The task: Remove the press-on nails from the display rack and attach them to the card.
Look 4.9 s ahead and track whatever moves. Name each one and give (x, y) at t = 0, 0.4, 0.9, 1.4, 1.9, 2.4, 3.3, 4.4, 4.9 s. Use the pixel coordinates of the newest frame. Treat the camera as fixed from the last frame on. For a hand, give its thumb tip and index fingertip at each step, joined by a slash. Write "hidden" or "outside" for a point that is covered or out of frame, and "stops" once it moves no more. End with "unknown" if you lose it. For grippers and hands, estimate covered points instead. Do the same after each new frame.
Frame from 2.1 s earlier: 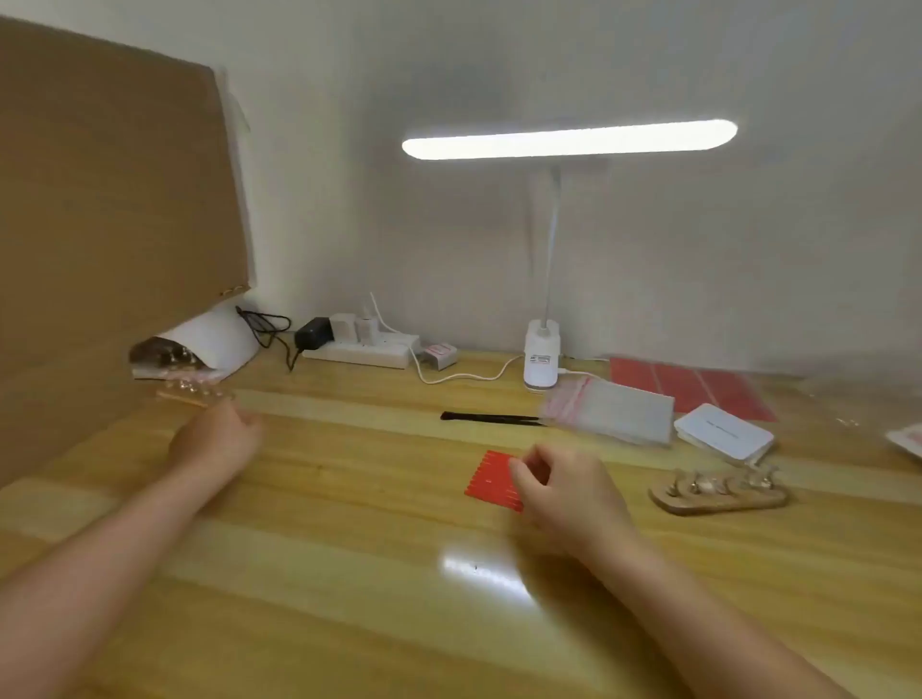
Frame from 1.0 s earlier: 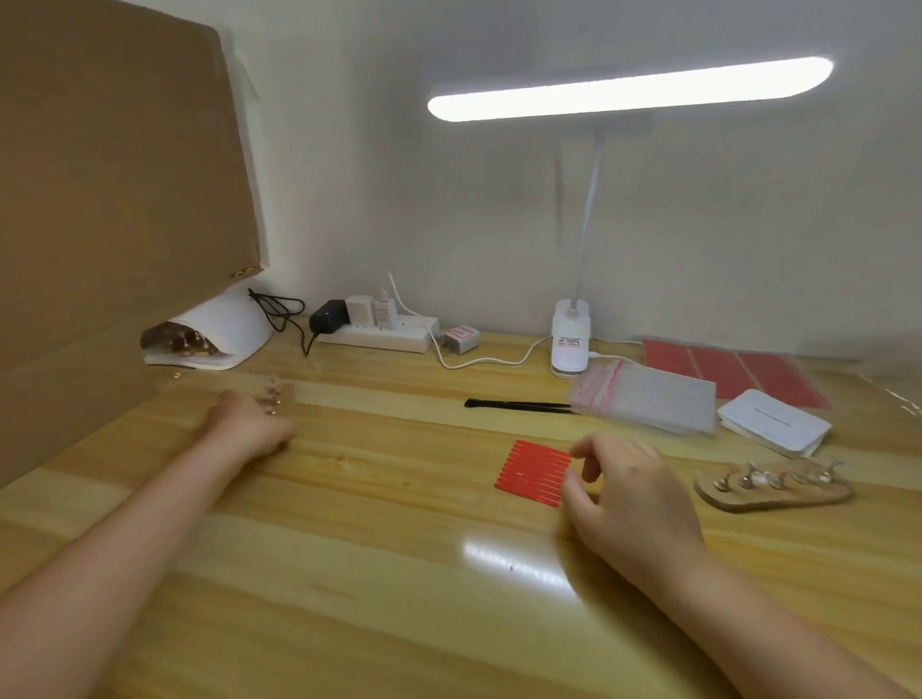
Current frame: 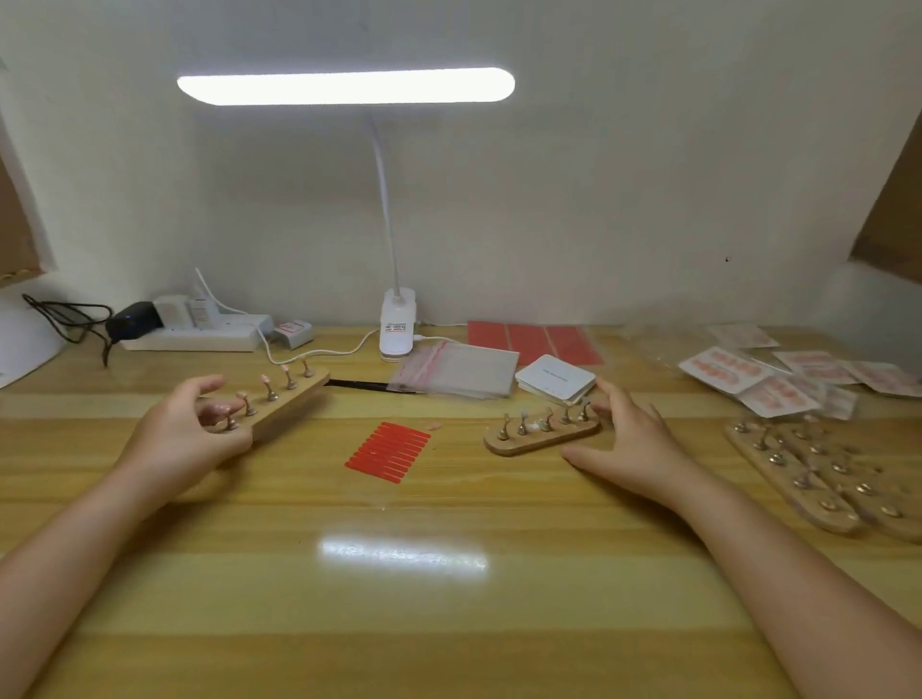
wooden rack with pink press-on nails: (269, 402) (379, 438) (509, 464) (528, 469) (528, 465) (527, 467) (505, 455) (486, 454) (459, 458)
empty wooden rack with metal pegs: (543, 431) (542, 447) (644, 424) (717, 472) (723, 460) (801, 462) (780, 425) (836, 462) (836, 462)
empty wooden rack with metal pegs: (791, 476) (791, 476) (791, 476) (791, 476) (757, 440) (835, 447) hidden (884, 470) (884, 470)
small sheet of red adhesive strips: (388, 451) (388, 451) (388, 451) (388, 451) (388, 451) (388, 451) (388, 451) (348, 426) (305, 443)
left hand: (252, 434)/(229, 379) (335, 465)/(340, 395) (459, 477)/(472, 413) (487, 481)/(486, 410) (489, 477)/(488, 405) (491, 476)/(489, 405) (465, 458)/(460, 397) (346, 424)/(319, 399) (430, 456)/(422, 378)
right hand: (559, 447)/(595, 371) (567, 468)/(571, 431) (654, 441)/(687, 430) (711, 503)/(782, 500) (728, 486)/(770, 501) (789, 470)/(857, 515) (750, 411)/(797, 411) (506, 454)/(536, 382) (486, 464)/(505, 391)

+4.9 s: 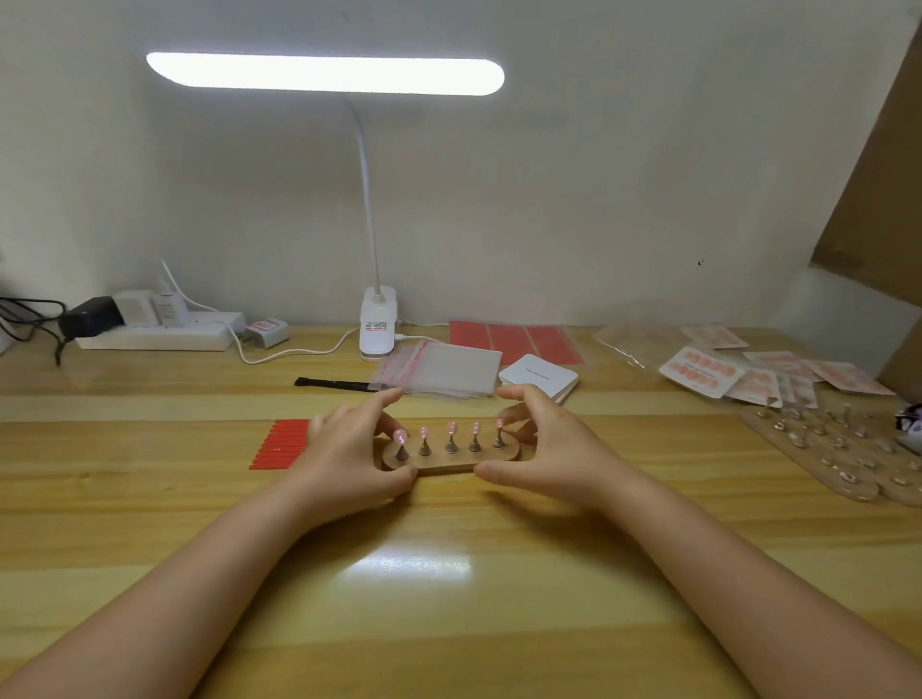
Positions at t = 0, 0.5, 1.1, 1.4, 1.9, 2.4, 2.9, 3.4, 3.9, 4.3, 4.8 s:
wooden rack with pink press-on nails: (451, 455) (455, 450) (468, 439) stops
small sheet of red adhesive strips: (284, 444) (284, 444) (284, 444) (284, 444) (284, 444) (284, 444) (284, 444) (322, 439) (306, 374) (428, 350) (483, 384)
white Handmade Nail card: (539, 375) (532, 373) (508, 344) (457, 365) (485, 372) (491, 416) (490, 513) stops
left hand: (415, 457)/(406, 377) (425, 452)/(411, 377) (456, 418)/(428, 364) (437, 384)/(443, 384) (462, 426)/(408, 337) (420, 430)/(393, 366) (423, 425)/(395, 359) (347, 457)/(287, 388) (317, 406)/(290, 341) (407, 394)/(424, 295) (441, 427)/(473, 317)
right hand: (474, 464)/(491, 389) (535, 382)/(548, 400) (562, 339)/(549, 349) (520, 369)/(491, 380) (515, 374)/(498, 376) (518, 400)/(518, 384) (500, 489)/(509, 457) (508, 474)/(511, 471) (513, 455)/(514, 460) (528, 326)/(518, 297) (517, 347)/(502, 327)

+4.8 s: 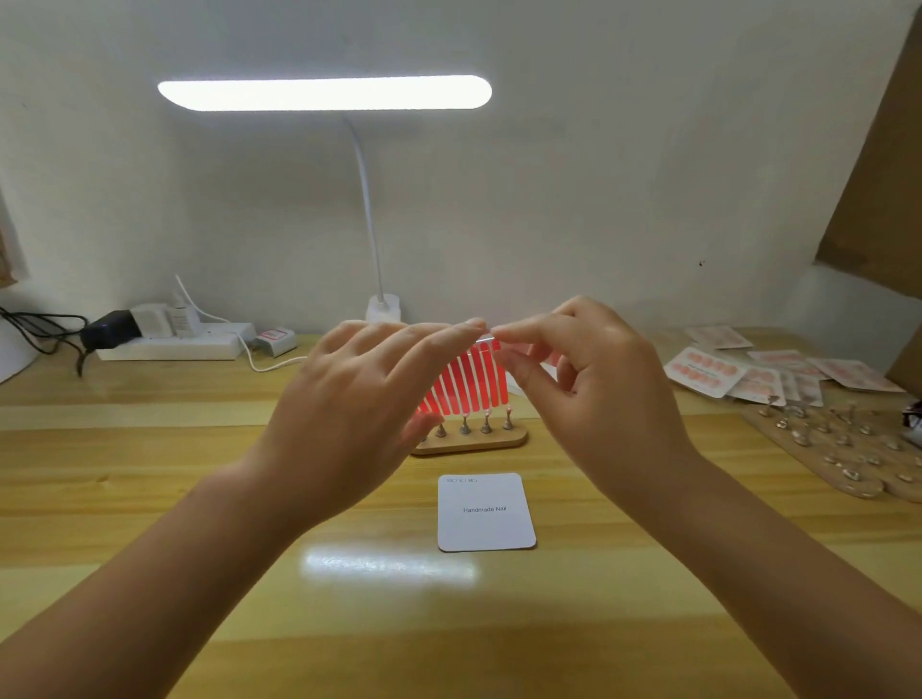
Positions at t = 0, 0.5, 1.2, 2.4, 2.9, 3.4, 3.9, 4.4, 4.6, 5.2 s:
small sheet of red adhesive strips: (464, 380) (420, 349) (328, 460) hidden hidden (342, 460) stops
white Handmade Nail card: (486, 512) (486, 512) (486, 512) (486, 512) (486, 512) (475, 518) (484, 511) (477, 471) (466, 431) (448, 382)
single red adhesive strip: (500, 372) (475, 346) (458, 380) (445, 405) (434, 418) (432, 432) (441, 471) (425, 449) (412, 420) (385, 368)
left hand: (436, 427)/(463, 319) (421, 390)/(399, 307) (347, 447)/(294, 436) (449, 370)/(454, 374) (451, 407)/(451, 414) (446, 419)/(443, 433) (439, 458)/(438, 475) (444, 438)/(444, 444) (429, 409)/(432, 414) (412, 357)/(417, 359)
right hand: (505, 347)/(491, 327) (497, 351)/(502, 359) (503, 365)/(479, 365) (502, 413)/(461, 394) (510, 411)/(479, 394) (489, 534)/(495, 463) (492, 528)/(473, 463) (484, 488)/(477, 422) (478, 442)/(478, 375) (503, 350)/(471, 365)

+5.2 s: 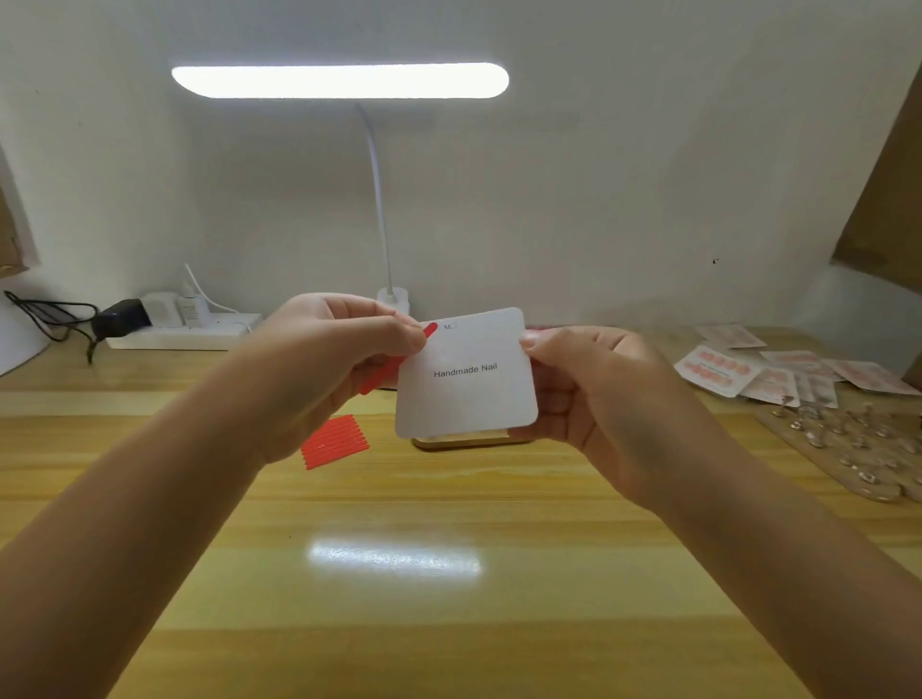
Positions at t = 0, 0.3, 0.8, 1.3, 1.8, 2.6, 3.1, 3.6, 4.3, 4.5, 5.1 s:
white Handmade Nail card: (465, 373) (464, 384) (457, 401) (452, 404) (450, 407) (450, 412) (472, 402) (492, 372) (492, 360) (493, 355) (479, 368)
single red adhesive strip: (399, 359) (424, 335) (441, 366) (450, 369) (456, 372) (461, 377) (480, 363) (485, 346) (491, 334) (491, 330) (481, 337)
left hand: (426, 349)/(432, 351) (444, 309)/(431, 333) (445, 364)/(447, 382) (456, 364)/(455, 386) (479, 364)/(469, 390) (472, 373)/(467, 390) (499, 384)/(491, 364) (478, 382)/(454, 325) (470, 354)/(446, 332) (460, 348)/(436, 335) (450, 336)/(384, 327)
right hand: (518, 343)/(484, 357) (511, 350)/(490, 380) (498, 356)/(470, 375) (486, 366)/(461, 381) (474, 377)/(453, 383) (479, 378)/(457, 405) (498, 366)/(479, 386) (527, 341)/(511, 362) (537, 328)/(513, 348) (540, 323)/(514, 344) (524, 340)/(498, 356)

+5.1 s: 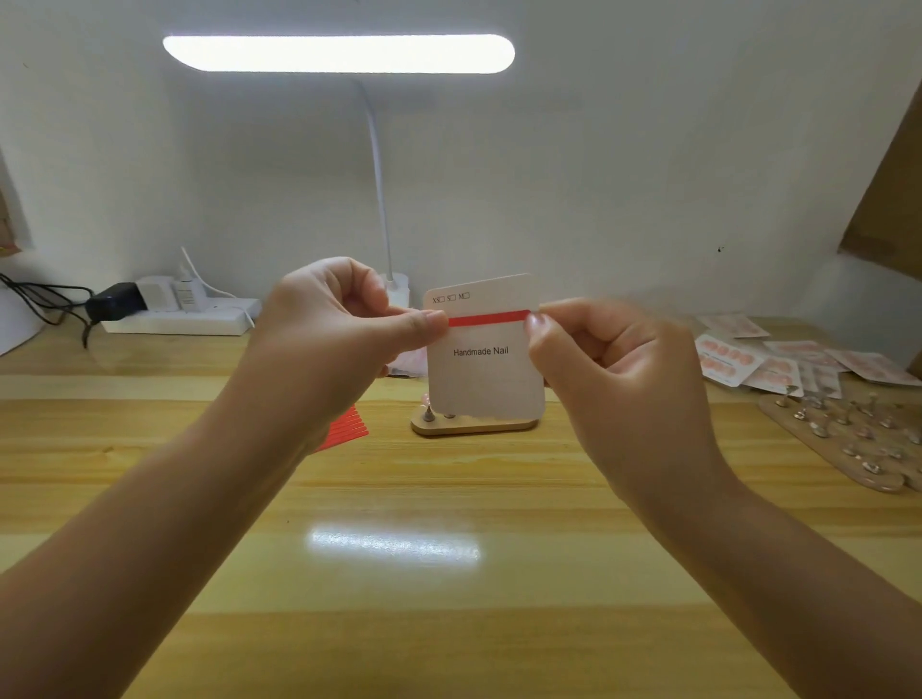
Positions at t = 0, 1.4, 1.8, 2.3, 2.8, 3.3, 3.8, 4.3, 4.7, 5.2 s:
white Handmade Nail card: (483, 349) (469, 365) (470, 367) (468, 366) (467, 366) (460, 405) (460, 403) (464, 406) (461, 411) (472, 394)
single red adhesive strip: (484, 319) (475, 337) (475, 341) (478, 342) (478, 342) hidden hidden hidden (470, 378) (471, 367)
left hand: (452, 318)/(384, 308) (434, 309)/(454, 311) (411, 313)/(457, 326) (431, 329)/(456, 330) (406, 314)/(439, 307) (472, 367)/(484, 345) (469, 359)/(482, 344) (476, 360)/(482, 353) (461, 357)/(474, 349) (494, 367)/(495, 357)
right hand: (529, 323)/(501, 339) (511, 338)/(495, 352) (517, 346)/(495, 354) (519, 361)/(487, 365) (515, 359)/(491, 362) (483, 383)/(464, 387) (488, 383)/(465, 382) (494, 383)/(468, 384) (494, 384)/(472, 391) (492, 375)/(480, 372)

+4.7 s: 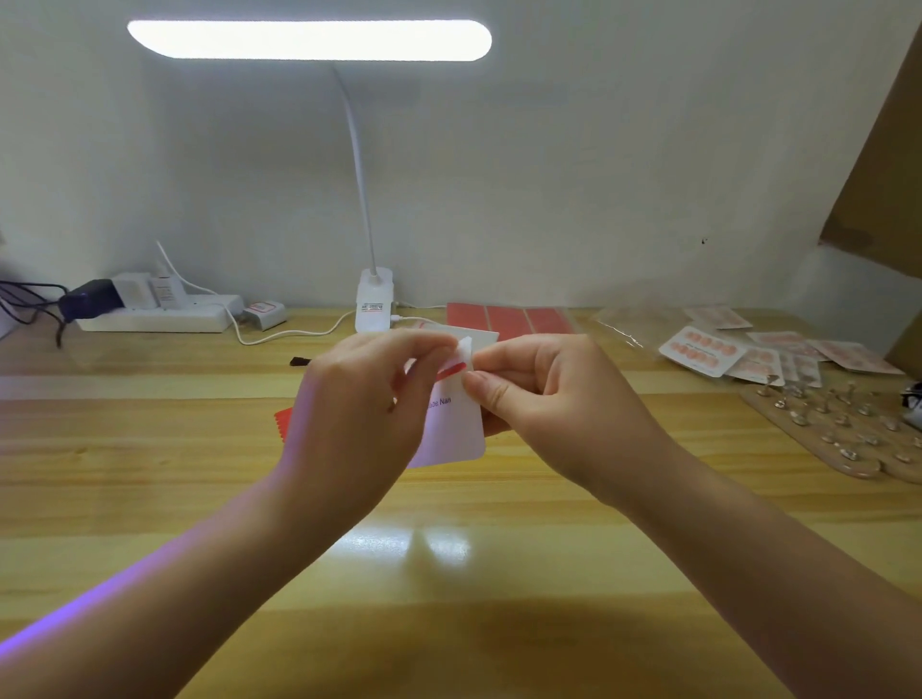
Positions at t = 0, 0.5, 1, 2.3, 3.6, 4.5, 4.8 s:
white Handmade Nail card: (439, 404) (449, 386) (447, 393) (442, 389) (447, 382) (476, 476) (476, 476)
single red adhesive strip: (448, 370) (447, 358) (456, 360) hidden (435, 349) (455, 404) (458, 393)
left hand: (438, 350)/(452, 341) (471, 359)/(471, 348) (468, 364)/(469, 357) (448, 357)/(464, 316) (422, 327)/(420, 334) (442, 405)/(440, 414) (460, 408)/(463, 412)
right hand: (472, 376)/(450, 383) (469, 367)/(455, 364) (472, 368)/(468, 378) (465, 361)/(445, 353) (479, 363)/(468, 361) (477, 424)/(487, 406) (475, 402)/(469, 406)

